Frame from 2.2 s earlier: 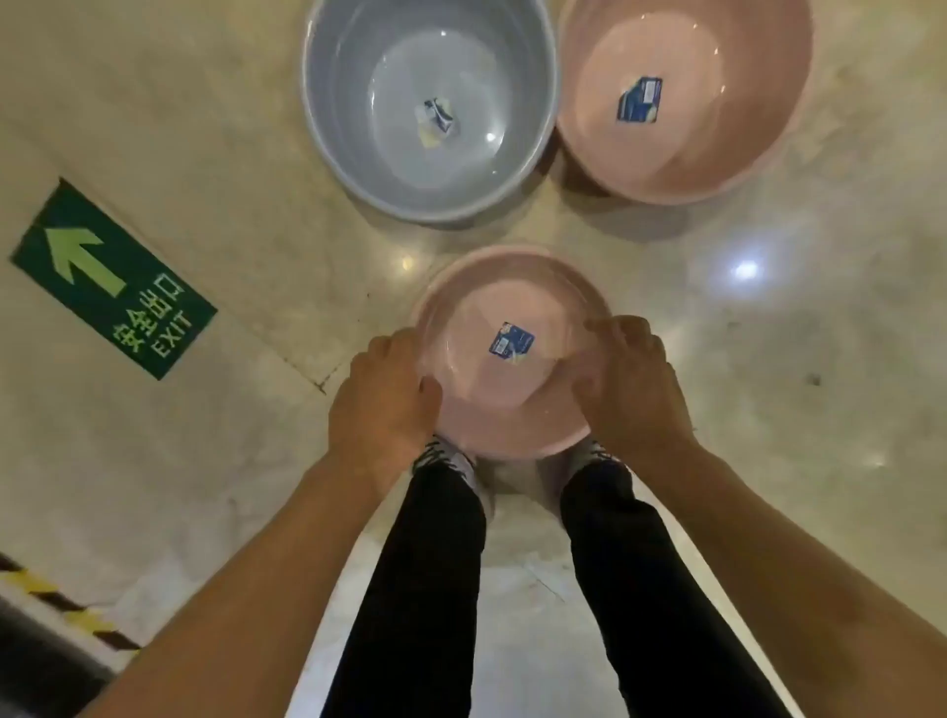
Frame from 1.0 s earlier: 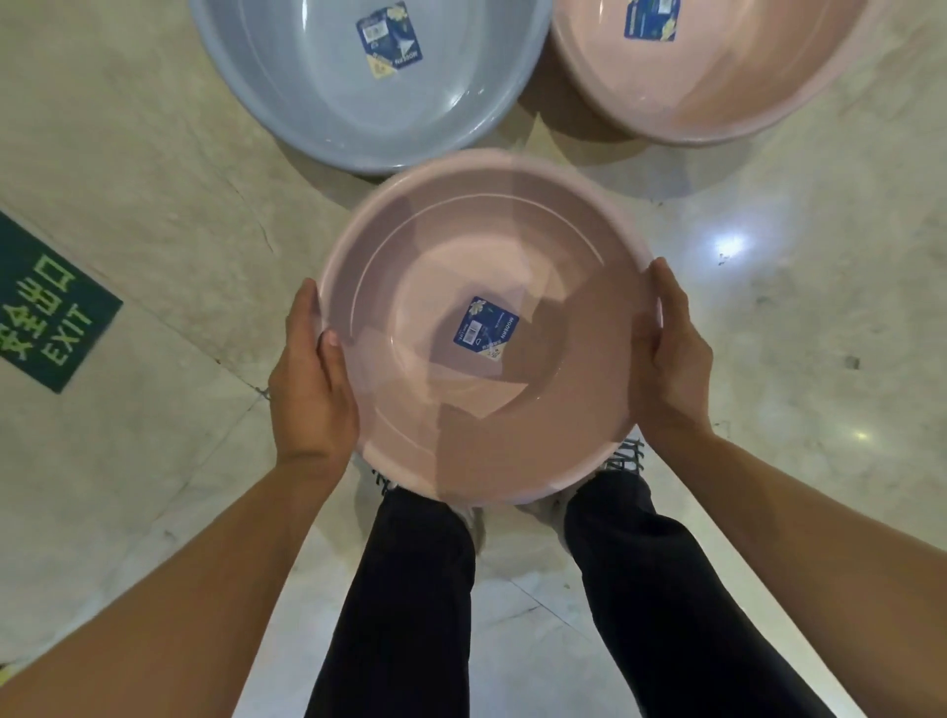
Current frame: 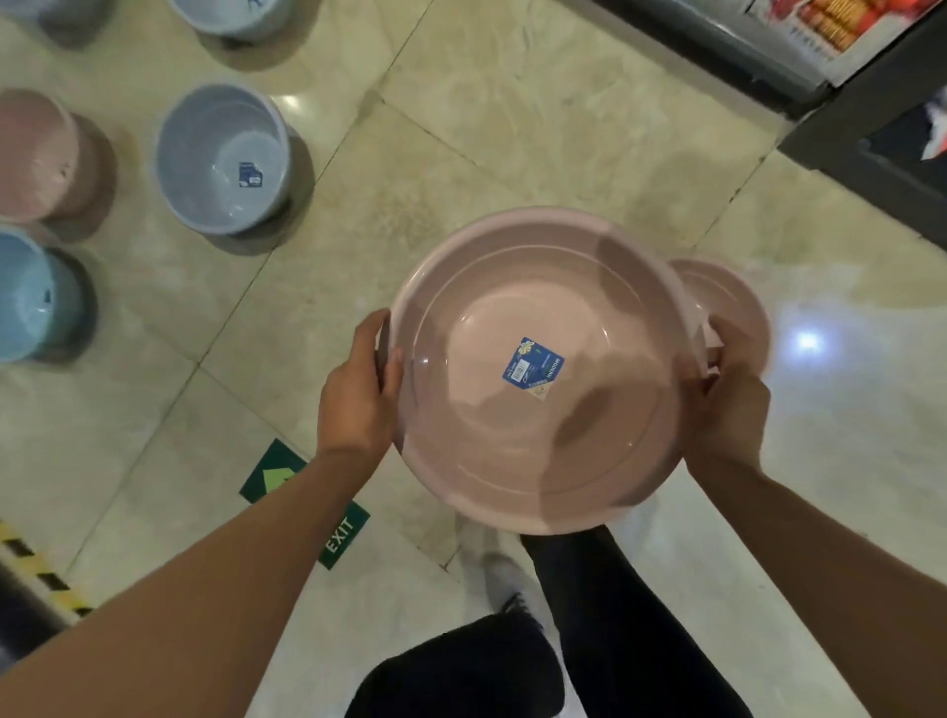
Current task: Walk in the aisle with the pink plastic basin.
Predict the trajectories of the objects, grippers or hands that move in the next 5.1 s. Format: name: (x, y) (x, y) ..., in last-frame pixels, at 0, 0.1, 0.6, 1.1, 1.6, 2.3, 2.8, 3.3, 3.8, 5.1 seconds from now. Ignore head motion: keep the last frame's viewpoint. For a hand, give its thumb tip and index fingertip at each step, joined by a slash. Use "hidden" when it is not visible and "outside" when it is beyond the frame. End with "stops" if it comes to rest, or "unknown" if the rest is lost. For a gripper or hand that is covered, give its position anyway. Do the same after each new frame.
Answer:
pink plastic basin: (545, 370) (539, 352) (511, 362) (513, 370) (505, 366) (667, 283) (710, 321) (676, 340) (664, 335) hidden
left hand: (395, 345)/(384, 311) (399, 326)/(388, 297) (428, 340)/(423, 322) (440, 357)/(445, 331) (426, 343)/(444, 326) (534, 192)/(552, 149) (615, 248)/(621, 219) (597, 310)/(601, 280) (587, 309)/(587, 277) unknown
right hand: (692, 353)/(711, 318) (674, 334)/(684, 307) (600, 366)/(607, 354) (582, 396)/(599, 365) (591, 387)/(604, 353) (807, 357)/(846, 319) (826, 367)/(853, 342) (734, 379)/(779, 357) (744, 376)/(775, 351) unknown

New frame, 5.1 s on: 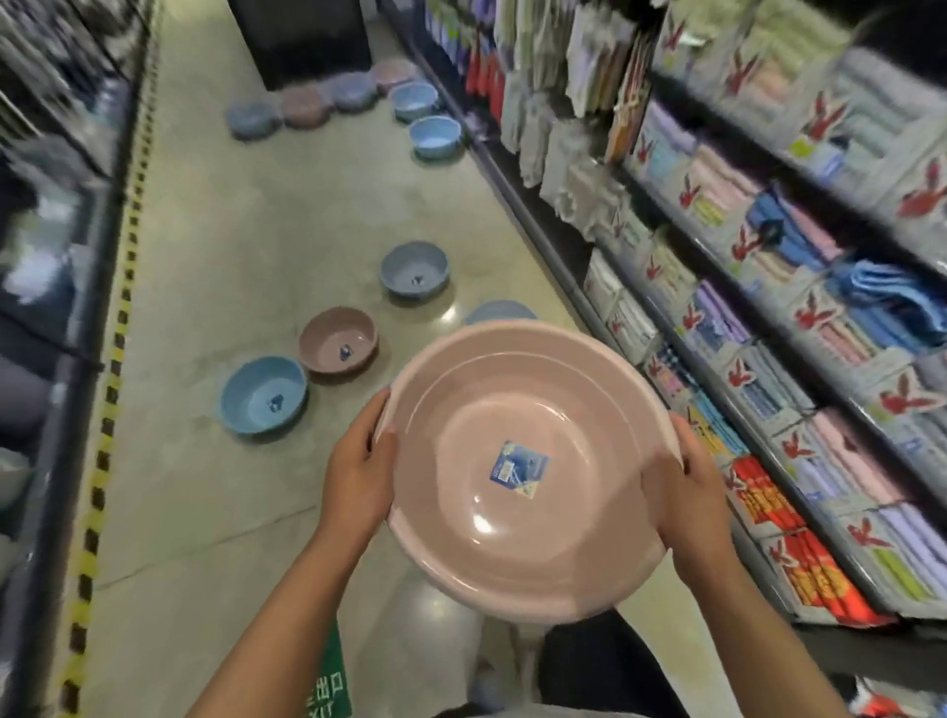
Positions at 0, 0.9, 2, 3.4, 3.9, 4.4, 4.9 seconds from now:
pink plastic basin: (530, 469) (341, 232) (410, 380) (399, 355) (434, 279) (478, 249) (490, 281)
left hand: (389, 426)/(395, 380) (237, 248)/(227, 231) (369, 401)/(357, 392) (360, 376)/(350, 366) (387, 280)/(385, 264) (431, 245)/(430, 237) (450, 282)/(447, 269)
right hand: (649, 443)/(638, 408) (409, 201)/(402, 176) (449, 371)/(449, 359) (439, 344)/(443, 333) (483, 273)/(490, 267) (526, 250)/(535, 243) (525, 288)/(535, 278)

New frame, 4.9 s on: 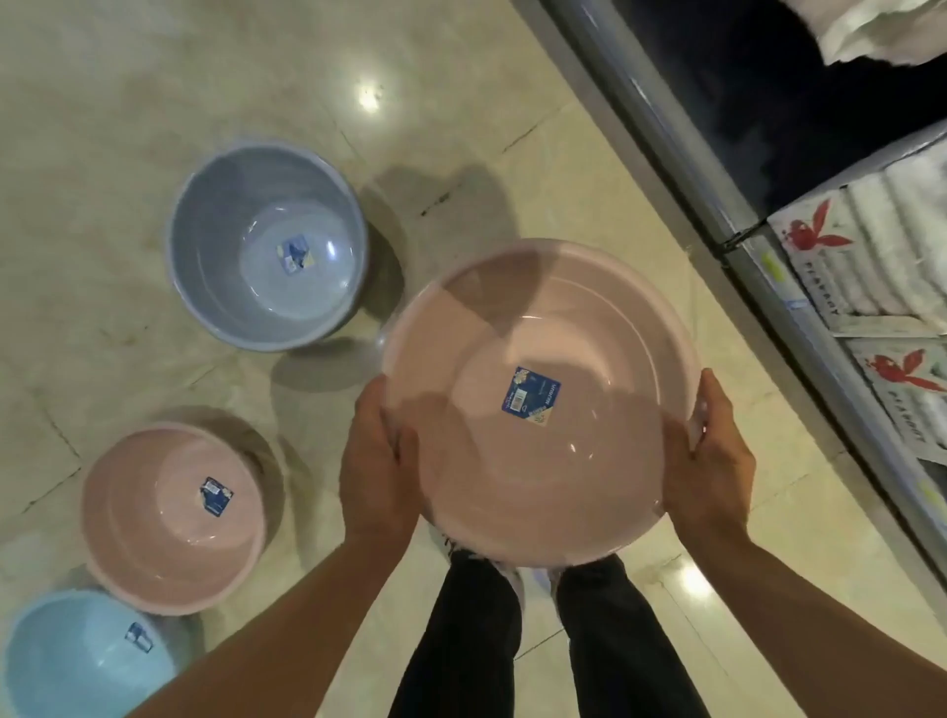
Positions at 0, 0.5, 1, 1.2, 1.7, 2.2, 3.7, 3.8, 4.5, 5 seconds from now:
pink plastic basin: (540, 403) (552, 391) (552, 401) (557, 408) (540, 402) (439, 380) (245, 242) (247, 241) (122, 265) outside
left hand: (403, 427)/(375, 376) (453, 418)/(442, 384) (445, 415)/(436, 410) (459, 410)/(451, 403) (444, 415)/(420, 386) (233, 432)/(166, 336) (197, 321)/(151, 304) (198, 319)/(148, 303) (58, 372)/outside outside
right hand: (670, 404)/(700, 358) (649, 411)/(662, 409) (665, 404)/(665, 422) (647, 411)/(656, 401) (626, 406)/(653, 365) (616, 371)/(626, 263) (324, 218)/(310, 155) (330, 213)/(312, 152) (221, 180)/(192, 132) outside

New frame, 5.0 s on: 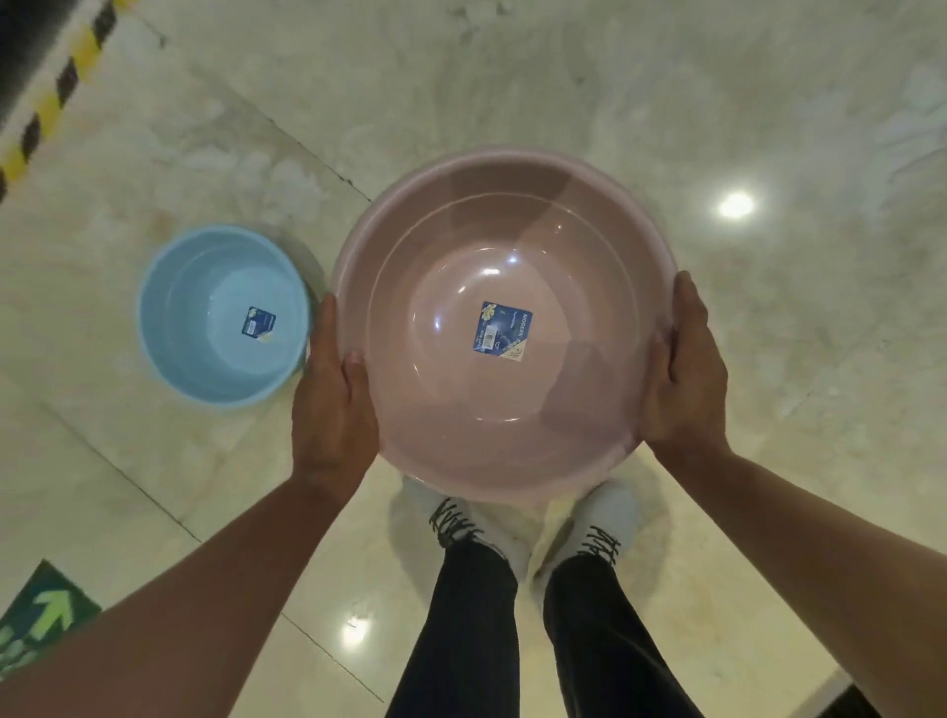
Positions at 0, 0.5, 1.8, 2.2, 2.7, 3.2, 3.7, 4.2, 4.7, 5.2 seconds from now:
pink plastic basin: (505, 324) (367, 344) (211, 303) outside outside (205, 314) (185, 313) outside hidden hidden
left hand: (350, 345)/(322, 291) (265, 413)/(217, 371) (71, 399)/(23, 365) outside outside (125, 400)/(97, 400) (149, 382)/(109, 381) outside unknown
right hand: (664, 329)/(688, 276) (489, 312)/(491, 251) (333, 187)/(346, 137) outside outside/(12, 129) (217, 267)/(216, 228) (233, 248)/(229, 211) outside/(40, 155) unknown

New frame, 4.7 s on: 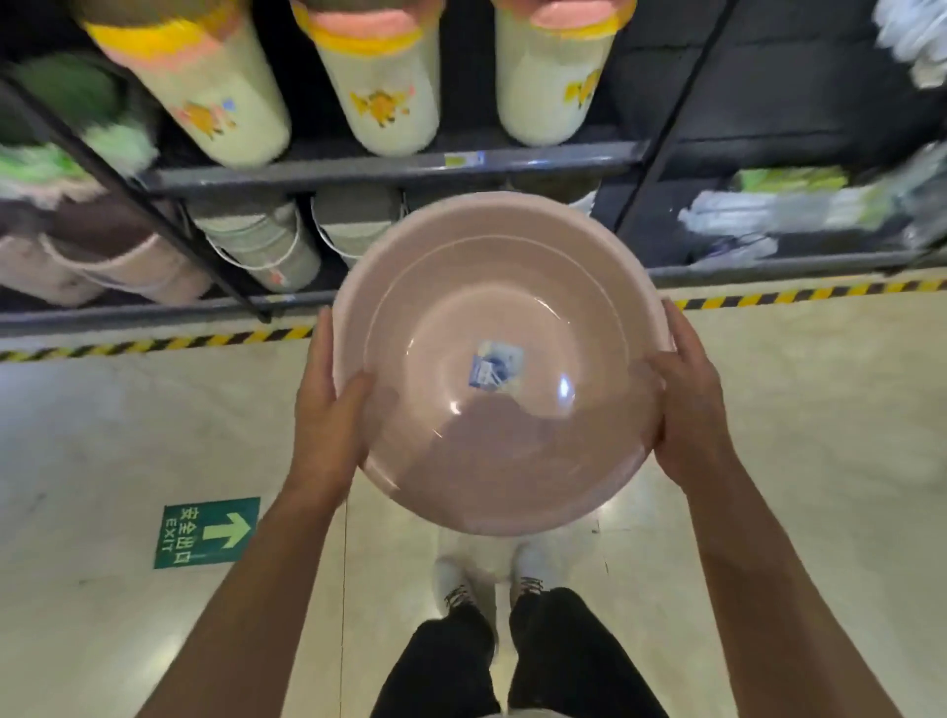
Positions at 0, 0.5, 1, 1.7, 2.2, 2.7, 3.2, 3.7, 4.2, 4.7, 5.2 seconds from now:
pink plastic basin: (500, 363) (757, 154) outside outside outside outside outside outside outside outside outside
left hand: (369, 369)/(342, 296) (543, 70)/outside outside outside outside outside outside outside outside outside outside
right hand: (645, 360)/(652, 298) outside outside outside unknown

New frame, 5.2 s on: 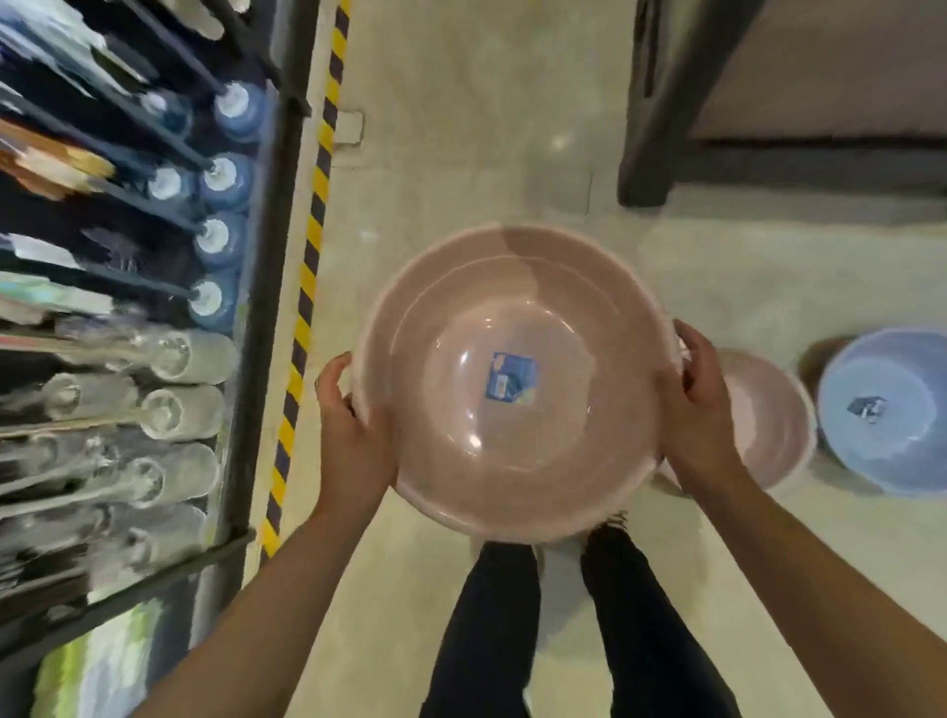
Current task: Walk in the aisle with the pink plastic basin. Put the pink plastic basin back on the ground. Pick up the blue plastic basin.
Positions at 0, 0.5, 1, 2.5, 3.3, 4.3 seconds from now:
pink plastic basin: (516, 382) (535, 400) (544, 392) hidden hidden hidden
left hand: (394, 401)/(356, 353) (469, 411)/(452, 384) (470, 404)/(474, 387) unknown
right hand: (665, 365)/(675, 323) (601, 425)/(624, 388) (611, 419)/(615, 395) unknown

